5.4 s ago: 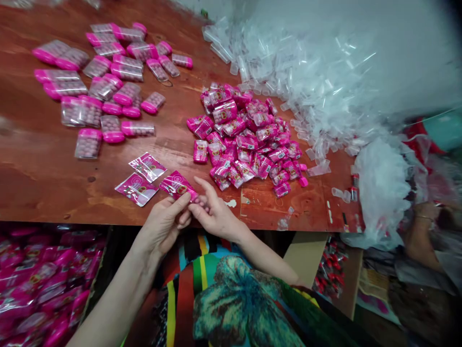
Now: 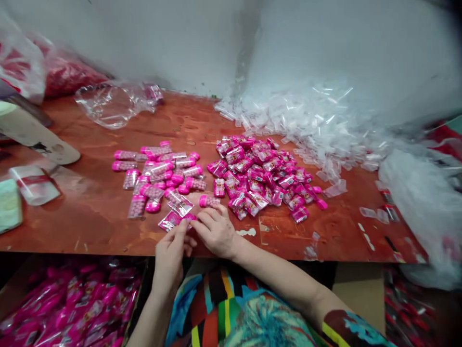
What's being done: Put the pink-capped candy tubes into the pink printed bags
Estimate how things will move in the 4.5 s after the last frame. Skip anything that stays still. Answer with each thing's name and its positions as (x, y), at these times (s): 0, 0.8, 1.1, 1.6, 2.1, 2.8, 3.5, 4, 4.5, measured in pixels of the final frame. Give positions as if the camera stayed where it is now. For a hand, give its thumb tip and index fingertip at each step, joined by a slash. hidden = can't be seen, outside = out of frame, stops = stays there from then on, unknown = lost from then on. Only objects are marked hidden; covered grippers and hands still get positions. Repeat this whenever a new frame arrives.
pink printed bag: (184, 222) (197, 228) (192, 229) (189, 225) (193, 224) (192, 223) (192, 222) (193, 223) (188, 226)
pink-capped candy tube: (209, 202) (209, 202) (209, 201) (216, 215) (213, 226) (211, 232) (210, 231) (211, 233) (217, 229)
left hand: (190, 221)/(190, 235) (204, 227)/(201, 238) (193, 225)/(189, 236) (189, 218)/(187, 233) (192, 219)/(191, 234) (204, 222)/(202, 233) (207, 227)/(206, 247) (206, 225)/(210, 242) (198, 221)/(196, 230)
right hand: (195, 227)/(191, 222) (205, 225)/(199, 221) (209, 207)/(206, 199) (206, 225)/(212, 210) (204, 236)/(210, 219) (203, 242)/(209, 223) (205, 239)/(202, 220) (208, 233)/(206, 225) (216, 237)/(212, 224)

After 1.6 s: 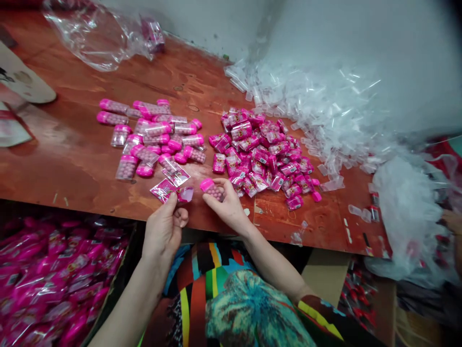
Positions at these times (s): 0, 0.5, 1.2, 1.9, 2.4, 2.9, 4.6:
pink printed bag: (180, 196) (185, 195) (185, 194) (186, 192) (187, 193) (181, 196) (241, 191)
pink-capped candy tube: (212, 189) (207, 200) (205, 205) (204, 204) (205, 206) (211, 203) hidden
left hand: (182, 187)/(178, 203) (186, 190)/(183, 204) (200, 193)/(195, 205) (202, 199)/(198, 219) (201, 197)/(202, 215) (192, 192)/(189, 201) (243, 193)/(236, 194)
right hand: (200, 198)/(207, 184) (196, 208)/(204, 192) (195, 214)/(202, 197) (197, 211)/(196, 193) (202, 206)/(199, 198) (209, 211)/(205, 198) (215, 212)/(216, 213)

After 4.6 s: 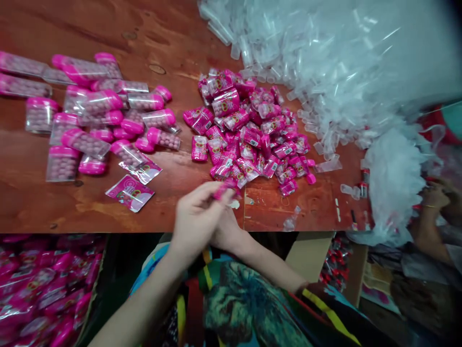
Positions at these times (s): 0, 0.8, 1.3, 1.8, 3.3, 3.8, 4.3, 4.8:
pink printed bag: (227, 190) (175, 205) (172, 205) (152, 207) (172, 212) (178, 209) (189, 213) (175, 203)
pink-capped candy tube: hidden hidden (205, 194) (216, 201) (218, 204) (206, 199) (214, 200) (217, 203)
left hand: (229, 193)/(221, 193) (182, 203)/(189, 201) (182, 205)/(187, 204) (173, 204)/(143, 185) (184, 216)/(173, 215) (191, 215)/(183, 214) (200, 219)/(193, 220) (181, 207)/(173, 217)
right hand: (197, 214)/(198, 215) (202, 203)/(190, 185) (199, 204)/(200, 179) (207, 204)/(204, 191) (212, 209)/(212, 198) (193, 209)/(197, 188) (202, 206)/(207, 187) (216, 198)/(212, 199)

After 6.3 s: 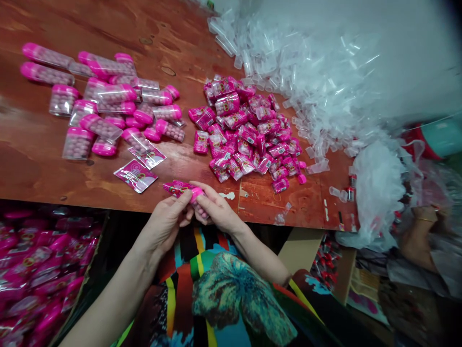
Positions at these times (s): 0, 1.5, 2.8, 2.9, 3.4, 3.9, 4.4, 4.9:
pink printed bag: (178, 189) (202, 179) (146, 159) (141, 165) hidden hidden hidden hidden
pink-capped candy tube: (200, 205) (208, 188) hidden hidden hidden hidden hidden hidden
pink printed bag: (147, 154) (147, 154) (147, 154) (147, 154) (147, 154) (143, 156) (142, 156) (150, 176)
left hand: (198, 190)/(195, 209) (211, 184)/(208, 202) (154, 169)/(163, 166) (150, 172)/(164, 170) (145, 182)/(152, 180) (149, 181)/(154, 180) (146, 181)/(149, 179) (161, 183)/(157, 192)
right hand: (193, 196)/(187, 184) (205, 188)/(201, 176) (151, 161)/(152, 148) (148, 166)/(151, 155) (162, 155)/(163, 155) (153, 154)/(158, 154) (155, 154)/(158, 158) (163, 186)/(170, 170)

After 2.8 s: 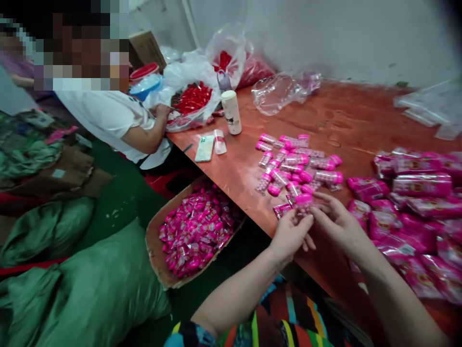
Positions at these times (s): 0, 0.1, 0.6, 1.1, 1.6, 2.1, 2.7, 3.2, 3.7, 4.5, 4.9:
pink printed bag: (298, 198) (298, 198) (298, 198) (295, 197) (298, 198) (316, 221) (330, 248) (287, 221) (296, 225) (306, 230) (312, 231)
pink-capped candy tube: hidden hidden (313, 229) (313, 229) (313, 229) (313, 229) (313, 229) (316, 230) (336, 248) (338, 254) (335, 258)
left hand: (315, 216)/(312, 213) (315, 217)/(312, 217) (300, 221)/(303, 221) (303, 222)/(304, 222) (302, 220)/(301, 219) (334, 236)/(315, 236) (343, 248)/(326, 258) (288, 218)/(281, 228) (299, 224)/(289, 230) (301, 230)/(304, 235) (312, 230)/(310, 236)
right hand: (310, 206)/(309, 195) (308, 210)/(306, 200) (317, 204)/(312, 203) (304, 199)/(306, 199) (308, 200)/(310, 204) (323, 235)/(331, 223) (335, 248)/(335, 238) (336, 237)/(319, 228) (341, 245)/(326, 232) (347, 258)/(332, 246) (343, 261)/(329, 250)

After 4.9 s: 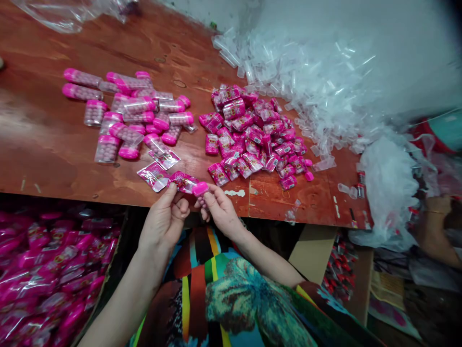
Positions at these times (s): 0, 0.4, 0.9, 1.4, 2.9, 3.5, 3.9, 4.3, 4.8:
pink printed bag: (183, 182) (184, 187) (186, 184) (183, 186) (204, 193) (212, 181) (218, 173) stops
pink printed bag: (165, 156) (165, 156) (165, 156) (165, 156) (165, 156) (165, 156) (168, 162) (185, 185) (192, 195)
pink-capped candy tube: (181, 119) (181, 119) (181, 119) (181, 119) (181, 119) (181, 119) (186, 119) (227, 159) (198, 216)
pink-capped candy tube: (155, 145) (155, 145) (155, 145) (155, 145) (155, 145) (155, 145) (155, 145) (180, 170) (188, 170)
left hand: (180, 181)/(178, 188) (185, 184)/(183, 199) (204, 190)/(196, 207) (204, 193)/(197, 208) (208, 192)/(202, 182) (178, 175)/(182, 171) (175, 180)/(183, 171) (192, 206)/(202, 196) (183, 193)/(192, 183)
right hand: (203, 192)/(199, 189) (198, 199)/(196, 184) (199, 200)/(202, 181) (202, 206)/(207, 185) (210, 198)/(204, 190) (202, 139)/(192, 136) (193, 119)/(189, 115) (214, 163)/(220, 157) (200, 215)/(188, 208)

